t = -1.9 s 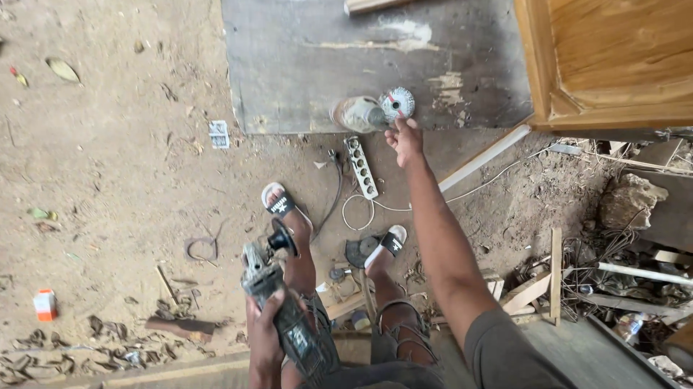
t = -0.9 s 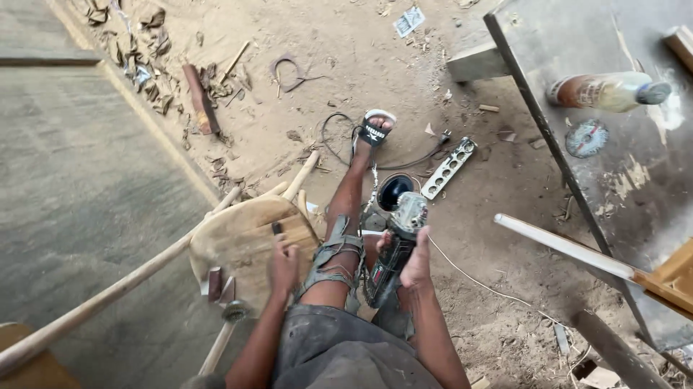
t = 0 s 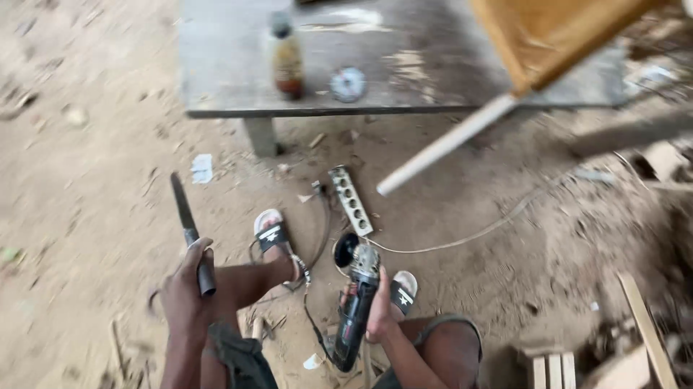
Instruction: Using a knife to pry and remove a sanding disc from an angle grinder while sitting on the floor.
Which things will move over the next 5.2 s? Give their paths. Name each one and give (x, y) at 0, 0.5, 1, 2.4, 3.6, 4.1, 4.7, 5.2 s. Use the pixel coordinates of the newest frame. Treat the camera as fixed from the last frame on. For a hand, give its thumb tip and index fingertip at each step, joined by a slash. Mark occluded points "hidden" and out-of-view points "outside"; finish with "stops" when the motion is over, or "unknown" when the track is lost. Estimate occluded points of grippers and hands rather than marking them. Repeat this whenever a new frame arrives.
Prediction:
dark angle grinder: (357, 303) (394, 346) (389, 387) outside outside outside stops
long dark knife: (192, 234) (327, 303) (331, 305) (399, 316) (385, 308) (371, 357) (372, 356) (363, 369)
worn tan sanding disc: hidden (386, 287) (381, 342) (390, 319) (390, 326) hidden hidden hidden
left hand: (211, 258)/(209, 241) (319, 320)/(325, 331) (354, 357)/(362, 327) (391, 349)/(383, 341) (380, 333)/(368, 336) (362, 384)/(362, 359) (361, 382)/(363, 356) outside/(351, 364)
right hand: (384, 266)/(354, 283) (430, 325)/(393, 319) (401, 388)/(367, 377) (394, 340)/(398, 342) (383, 337)/(395, 349) (393, 331)/(395, 347) (381, 344)/(389, 343) (378, 341)/(396, 347)

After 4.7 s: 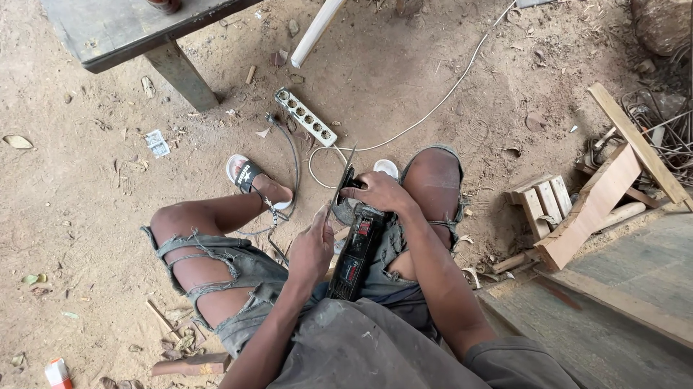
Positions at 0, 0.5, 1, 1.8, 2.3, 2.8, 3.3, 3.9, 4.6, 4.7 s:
long dark knife: (332, 202) (330, 213) (323, 230) (321, 218) (331, 229) (334, 227) (284, 208) (333, 228) (288, 200) (293, 211)
left hand: (328, 224)/(327, 207) (321, 239)/(319, 219) (316, 278)/(313, 237) (302, 264)/(311, 227) (312, 289)/(315, 245) (319, 274)/(319, 240) (264, 225)/(274, 209) (323, 283)/(315, 246) (272, 213)/(279, 207) (279, 232)/(280, 225)
right hand: (341, 192)/(357, 196) (339, 192)/(364, 196) (343, 209)/(373, 199) (348, 162)/(376, 192) (352, 175)/(360, 176) (347, 186)/(363, 175) (341, 204)/(345, 168) (353, 195)/(356, 174) (347, 200)/(346, 168) (346, 197)/(345, 166)

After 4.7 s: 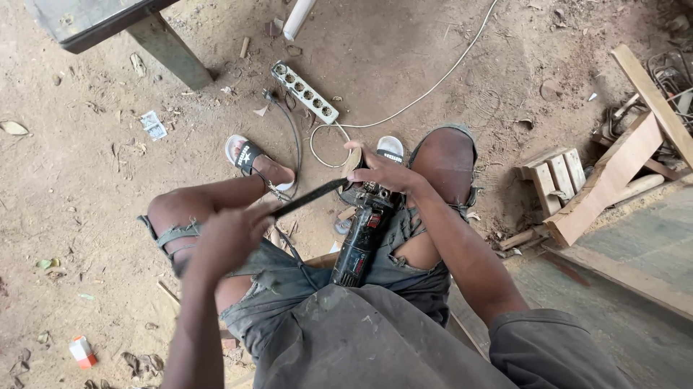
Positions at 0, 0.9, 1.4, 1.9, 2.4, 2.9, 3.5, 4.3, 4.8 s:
dark angle grinder: (364, 230) (359, 236) (356, 230) (349, 225) (344, 221) (343, 242) (373, 285) (370, 285) (395, 328)
long dark knife: (285, 210) (274, 230) (224, 202) (59, 5) outside (46, 13) stops
worn tan sanding disc: (352, 163) (349, 161) (342, 163) (337, 165) (330, 162) (328, 171) (349, 263) (346, 262) (363, 314)
left hand: (278, 222)/(279, 213) (283, 240)/(293, 214) (236, 222)/(252, 207) (126, 41)/(95, 10) (120, 27)/(98, 9) (340, 203)/(325, 189) (350, 308)/(335, 307) (368, 310)/(338, 308) (384, 357)/(344, 365)
right hand: (347, 183)/(346, 148) (331, 179)/(343, 149) (338, 178)/(340, 135) (329, 173)/(337, 135) (332, 173)/(331, 136) (330, 194)/(328, 128) (364, 312)/(338, 215) (351, 325)/(340, 222) (376, 361)/(353, 281)

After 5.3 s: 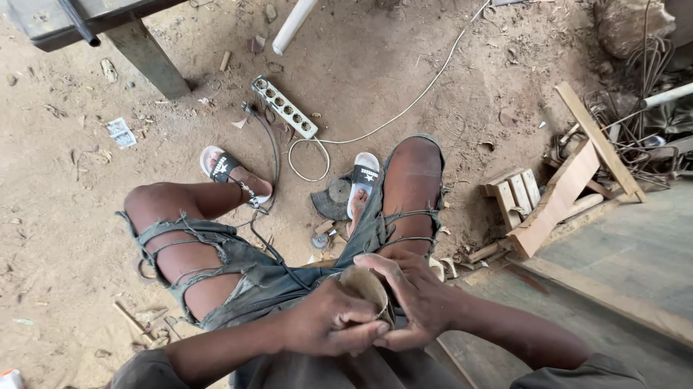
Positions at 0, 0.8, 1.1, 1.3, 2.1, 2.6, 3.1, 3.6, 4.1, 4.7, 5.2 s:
dark angle grinder: (394, 310) (394, 326) (357, 285) (351, 284) (351, 282) (353, 268) (396, 280) (330, 288) (334, 282) (342, 288) (367, 289)
worn tan sanding disc: (366, 292) (373, 313) (378, 323) (379, 318) (376, 331) (388, 318) (373, 267) (366, 322) (369, 297) (372, 334) (358, 300)
left hand: (383, 330)/(355, 342) (379, 354)/(349, 354) (386, 361)/(353, 361) (385, 353)/(361, 355) (379, 366)/(344, 367) (375, 340)/(347, 345) (388, 327)/(356, 304) (373, 365)/(349, 366) (376, 351)/(345, 336) (370, 373)/(351, 359) (321, 311)/(308, 312)
right hand: (377, 335)/(365, 258) (374, 354)/(359, 275) (381, 363)/(373, 304) (385, 356)/(375, 285) (383, 377)/(352, 298) (396, 354)/(362, 286) (373, 314)/(368, 229) (381, 349)/(345, 277) (383, 330)/(353, 258) (377, 360)/(349, 297) (420, 373)/(385, 344)

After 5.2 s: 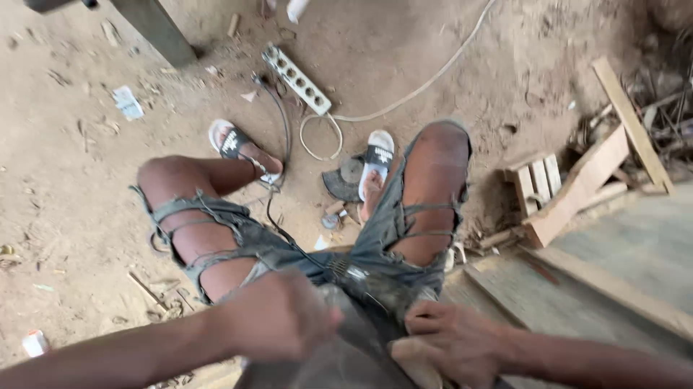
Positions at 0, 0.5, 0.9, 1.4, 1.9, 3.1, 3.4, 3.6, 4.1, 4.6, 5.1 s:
dark angle grinder: (379, 290) (387, 299) (377, 285) (329, 300) (331, 301) (337, 289) (329, 296) (330, 296) (340, 300) (323, 289) (319, 311)
worn tan sanding disc: (371, 306) (358, 272) (358, 270) (357, 351) (356, 356) (373, 295) (367, 326) (367, 349) (387, 340) (364, 321) outside
left hand: (332, 316)/(318, 316) (376, 322)/(322, 313) (352, 322)/(334, 344) outside outside (396, 360)/(348, 339) (373, 387)/outside outside (342, 378)/(303, 379) outside/(335, 366) outside
right hand: (431, 380)/(396, 348) (372, 285)/(350, 231) (346, 329)/(348, 225) (372, 388)/(340, 310) outside/(344, 330) (374, 340)/(364, 292) (380, 371)/(355, 310) outside/(349, 335) (402, 374)/(374, 305) (373, 355)/(349, 304) outside/(344, 387)

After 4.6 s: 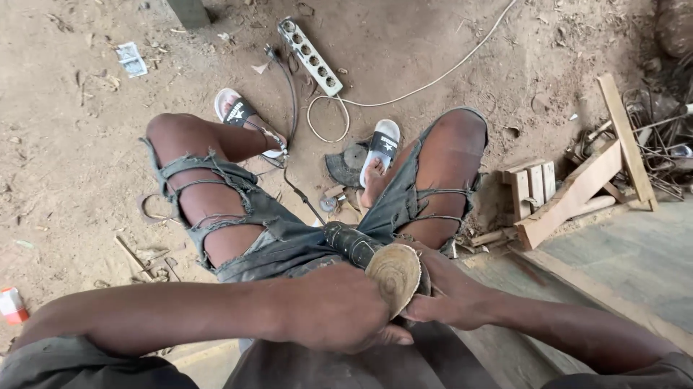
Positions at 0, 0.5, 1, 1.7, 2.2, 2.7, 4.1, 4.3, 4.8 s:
dark angle grinder: (355, 246) (356, 264) (349, 254) (351, 249) (353, 263) (350, 254) (351, 254) (347, 249) (349, 248)
worn tan sanding disc: (394, 279) (397, 345) (394, 289) (388, 270) (384, 308) (396, 296) (396, 303) (396, 277) (388, 288)
left hand: (400, 342)/(361, 323) outside/(345, 377) (392, 338)/(364, 327) (406, 306)/(369, 337) (399, 355)/(351, 383) (410, 363)/(361, 331) (415, 373)/(357, 332) (399, 336)/(367, 319) (393, 327)/(350, 347)
right hand: (406, 309)/(378, 264) (412, 379)/(379, 336) (411, 323)/(384, 255) (390, 346)/(373, 288) (401, 369)/(375, 298) (414, 346)/(385, 269) (413, 341)/(376, 279) (412, 316)/(378, 255) (404, 338)/(380, 263)

